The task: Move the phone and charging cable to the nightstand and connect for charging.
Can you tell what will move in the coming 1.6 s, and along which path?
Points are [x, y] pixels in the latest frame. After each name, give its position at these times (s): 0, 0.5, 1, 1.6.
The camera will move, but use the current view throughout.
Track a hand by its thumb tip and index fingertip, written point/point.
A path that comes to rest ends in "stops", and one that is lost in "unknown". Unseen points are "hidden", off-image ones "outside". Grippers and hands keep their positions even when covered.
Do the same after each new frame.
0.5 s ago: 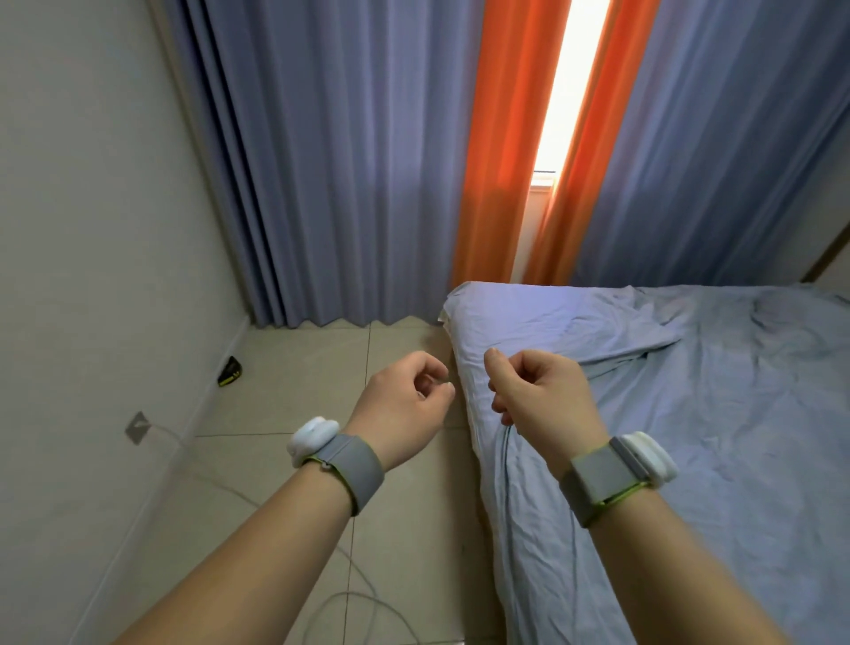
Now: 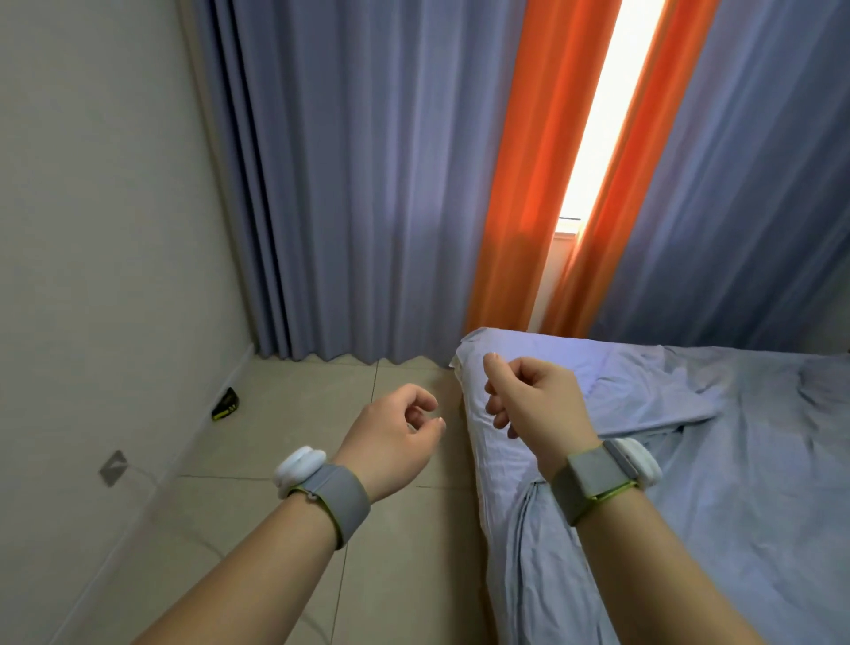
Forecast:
left hand: [443, 419]/[439, 412] [493, 292]/[488, 289] [491, 261]/[490, 258] [466, 204]/[465, 201]
right hand: [493, 359]/[494, 398] [514, 252]/[517, 277] [515, 228]/[518, 250] [483, 190]/[482, 201]

